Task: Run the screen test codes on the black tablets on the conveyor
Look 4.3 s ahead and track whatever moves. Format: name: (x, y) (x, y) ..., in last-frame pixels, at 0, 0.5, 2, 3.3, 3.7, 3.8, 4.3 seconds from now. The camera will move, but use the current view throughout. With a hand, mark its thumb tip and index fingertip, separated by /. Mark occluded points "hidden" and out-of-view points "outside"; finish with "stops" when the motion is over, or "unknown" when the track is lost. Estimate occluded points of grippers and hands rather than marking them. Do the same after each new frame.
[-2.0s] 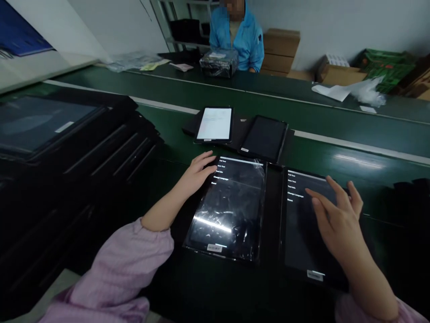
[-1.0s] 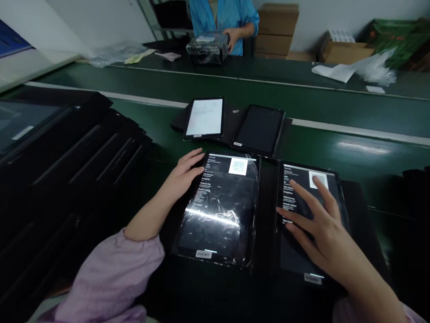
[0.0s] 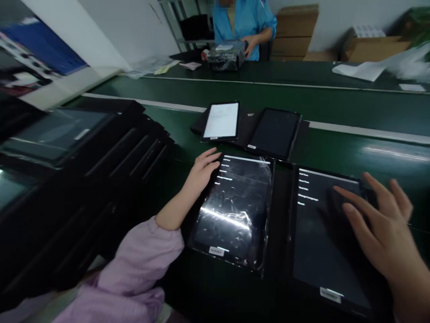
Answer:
black foam tray with two tablets: (37, 153) (37, 153) (37, 153) (57, 170) (221, 206) (260, 215) (288, 220)
right hand: (345, 210)/(332, 193) (355, 209)/(336, 199) (404, 214)/(364, 206) unknown

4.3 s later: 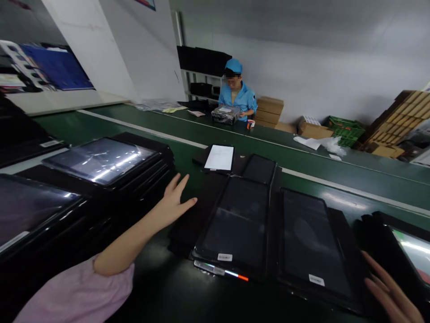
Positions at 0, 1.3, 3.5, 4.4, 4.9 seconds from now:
left hand: (201, 196)/(197, 180) (262, 178)/(257, 161) (225, 216)/(213, 193) (216, 233)/(212, 201) (213, 230)/(211, 201)

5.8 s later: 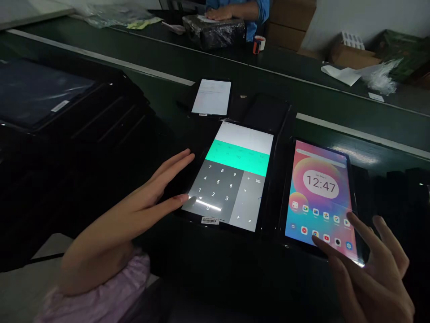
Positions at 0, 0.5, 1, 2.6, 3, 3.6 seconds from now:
left hand: (193, 190)/(194, 155) (192, 189)/(194, 156) (197, 161)/(202, 142) unknown
right hand: (329, 256)/(313, 241) (317, 254)/(301, 236) (323, 244)/(307, 230) (354, 191)/(338, 186) (327, 203)/(313, 196) (358, 192)/(342, 188)

